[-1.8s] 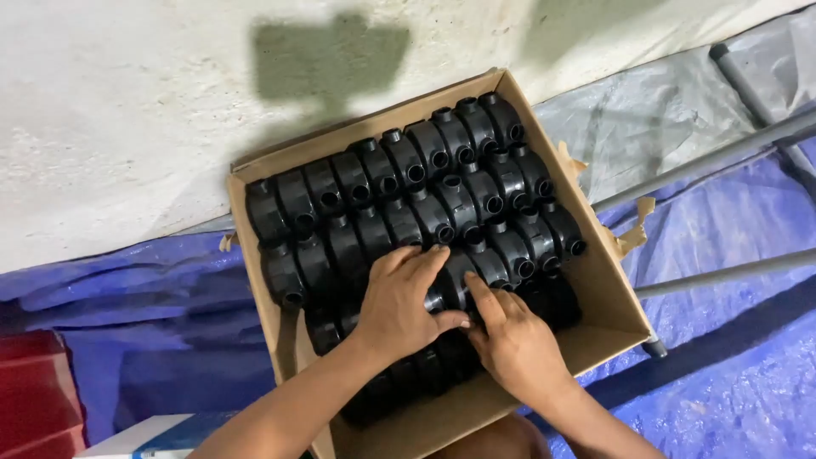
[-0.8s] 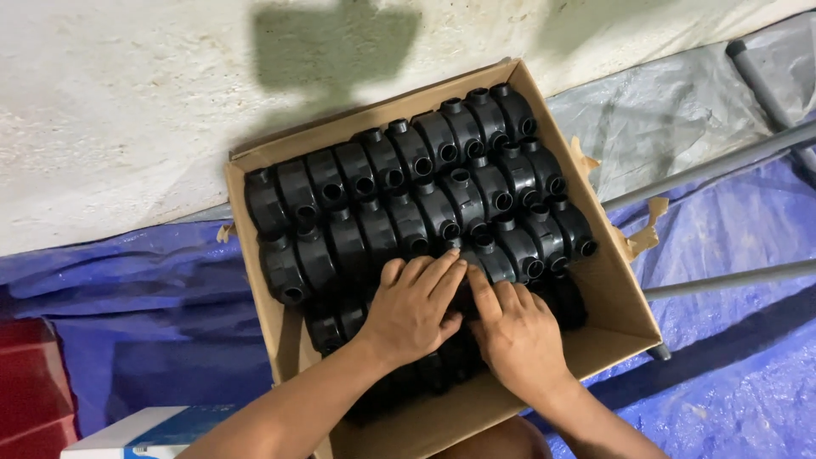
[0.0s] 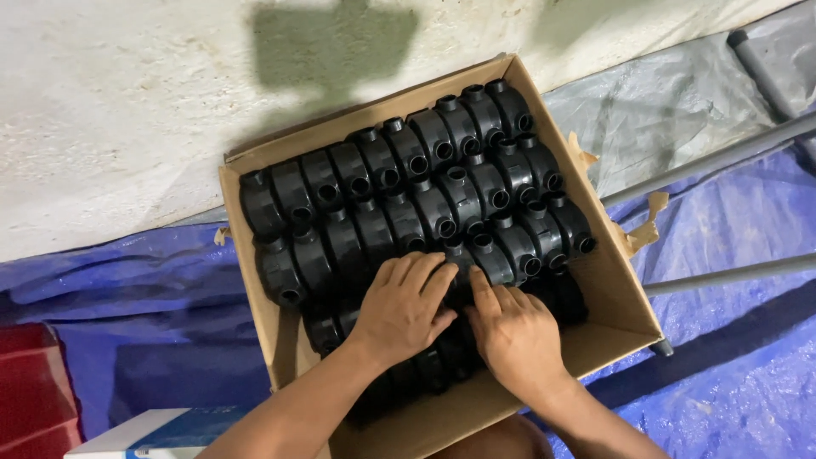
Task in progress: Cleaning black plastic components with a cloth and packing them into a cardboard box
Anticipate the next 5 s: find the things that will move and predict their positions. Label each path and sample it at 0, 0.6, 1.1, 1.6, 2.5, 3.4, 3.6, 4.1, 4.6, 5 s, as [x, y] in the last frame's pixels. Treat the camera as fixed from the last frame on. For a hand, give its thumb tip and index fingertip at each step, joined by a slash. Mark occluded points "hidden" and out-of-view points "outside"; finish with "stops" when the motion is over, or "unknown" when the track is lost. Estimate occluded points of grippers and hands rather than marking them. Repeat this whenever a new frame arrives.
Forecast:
left hand: [451, 313]/[452, 268] [454, 313]/[444, 265] [457, 319]/[449, 271] [438, 355]/[431, 311] outside [485, 337]/[484, 294] [498, 313]/[497, 270] [489, 299]/[493, 264] [471, 290]/[487, 262] [480, 298]/[491, 263]
right hand: [472, 308]/[477, 267] [471, 306]/[479, 268] [477, 312]/[484, 276] [458, 339]/[461, 303] outside [496, 320]/[498, 293] [510, 295]/[511, 268] [505, 300]/[504, 276] [507, 292]/[512, 272] [507, 295]/[507, 271]

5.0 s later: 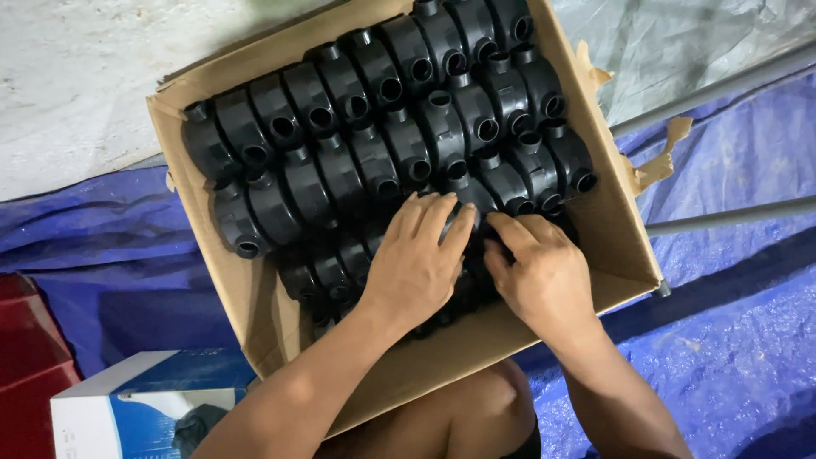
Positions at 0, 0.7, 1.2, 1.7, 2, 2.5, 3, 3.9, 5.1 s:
left hand: [459, 247]/[471, 208] [466, 235]/[472, 211] [468, 236]/[477, 214] [468, 238]/[475, 214] [475, 221]/[472, 208] [471, 227]/[478, 212] [479, 235]/[481, 226] [473, 239]/[486, 214] [445, 279]/[441, 238]
right hand: [490, 242]/[491, 216] [483, 244]/[485, 227] [484, 249]/[495, 222] [484, 251]/[492, 221] [481, 245]/[489, 227] [484, 248]/[489, 227] [485, 240]/[489, 231] [483, 249]/[492, 222] [456, 261]/[467, 238]

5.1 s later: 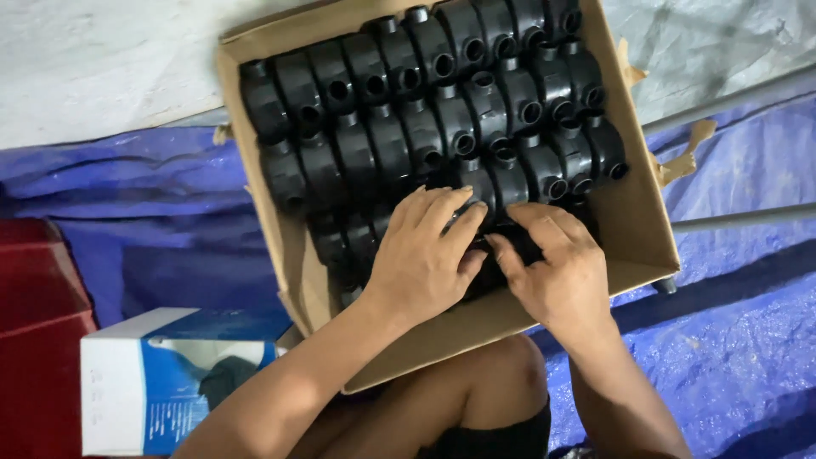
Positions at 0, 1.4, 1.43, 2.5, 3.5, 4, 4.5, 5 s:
left hand: [479, 251]/[482, 209] outside outside outside outside outside outside outside
right hand: [492, 233]/[507, 212] outside outside outside outside outside outside outside

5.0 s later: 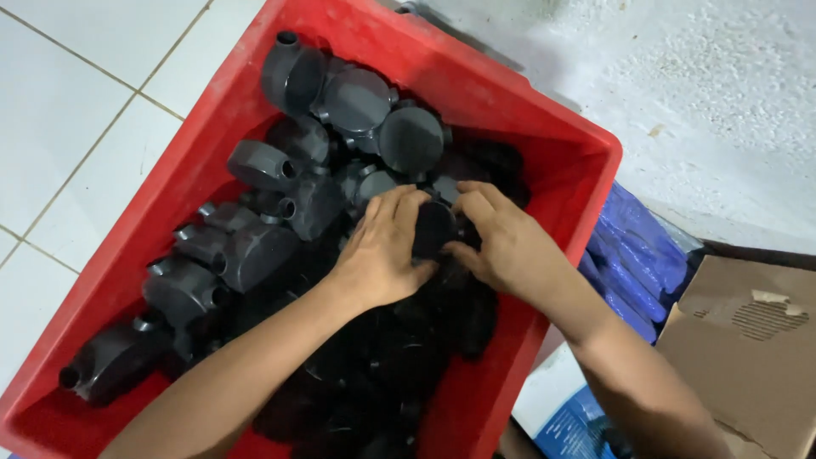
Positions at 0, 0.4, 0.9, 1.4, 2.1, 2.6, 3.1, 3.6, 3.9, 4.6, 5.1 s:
round black plastic junction box: [431, 228] [431, 228] [431, 228] [426, 235] [431, 248] [432, 253] [490, 301] outside outside outside outside
left hand: [434, 270]/[425, 200] [426, 264]/[416, 188] [415, 271]/[415, 197] [412, 277]/[416, 206] [429, 293]/[430, 230] [421, 308]/[428, 228] [469, 361]/[468, 239] outside/[545, 358] outside/[640, 400] outside/[742, 458] outside/[643, 431]
right hand: [450, 249]/[458, 212] [453, 266]/[442, 192] [448, 281]/[440, 200] [450, 287]/[440, 205] [437, 318]/[432, 215] [446, 322]/[437, 209] [491, 348]/[502, 237] outside/[589, 355] outside/[690, 405] outside/[762, 451] outside/[672, 436]

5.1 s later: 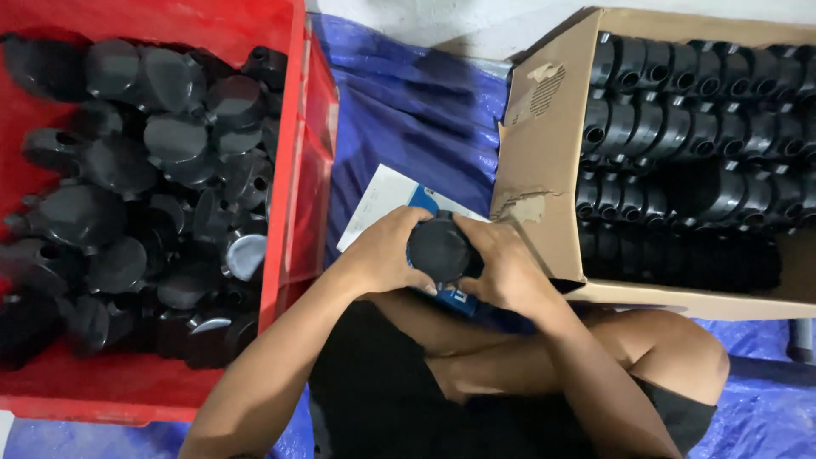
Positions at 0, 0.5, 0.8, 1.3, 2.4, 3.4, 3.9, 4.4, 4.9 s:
dark teal cloth: [486, 272] [477, 263] [487, 246] [452, 246] [458, 254] [461, 251] [450, 263] [444, 261] [446, 252]
left hand: [435, 292]/[430, 219] [422, 285]/[423, 220] [429, 285]/[431, 223] [431, 285]/[436, 224] [437, 282]/[448, 218] [428, 271]/[440, 223] [428, 260]/[443, 227] [431, 265]/[429, 245] [425, 277]/[442, 230]
right hand: [459, 288]/[453, 212] [476, 284]/[474, 242] [489, 257]/[492, 236] [452, 269]/[451, 259] [425, 304]/[424, 256] [439, 279]/[443, 243] [431, 303]/[429, 254] [426, 296]/[431, 242] [425, 304]/[431, 252]

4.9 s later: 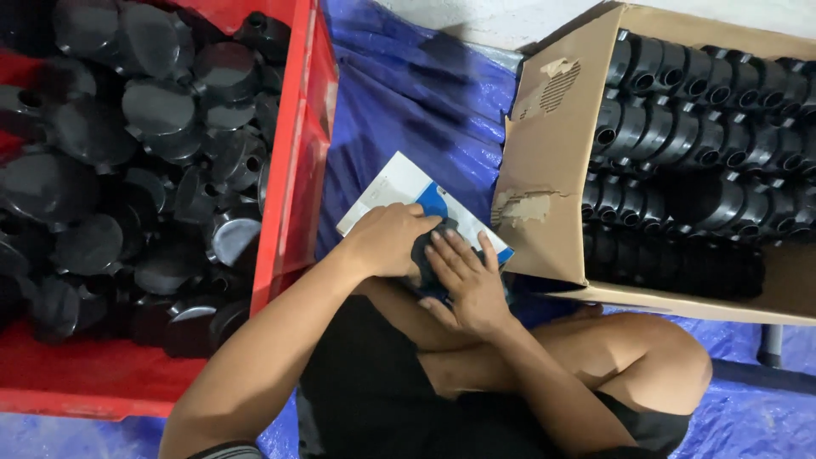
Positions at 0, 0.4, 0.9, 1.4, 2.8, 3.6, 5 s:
left hand: [419, 274]/[438, 226] [419, 274]/[440, 221] [422, 274]/[437, 219] [414, 270]/[439, 219] [415, 270]/[436, 220] [414, 267]/[440, 195] [400, 256]/[423, 182]
right hand: [417, 303]/[426, 249] [415, 297]/[426, 245] [425, 285]/[439, 239] [409, 286]/[430, 235] [405, 290]/[419, 244] [404, 280]/[424, 230] [399, 298]/[409, 242]

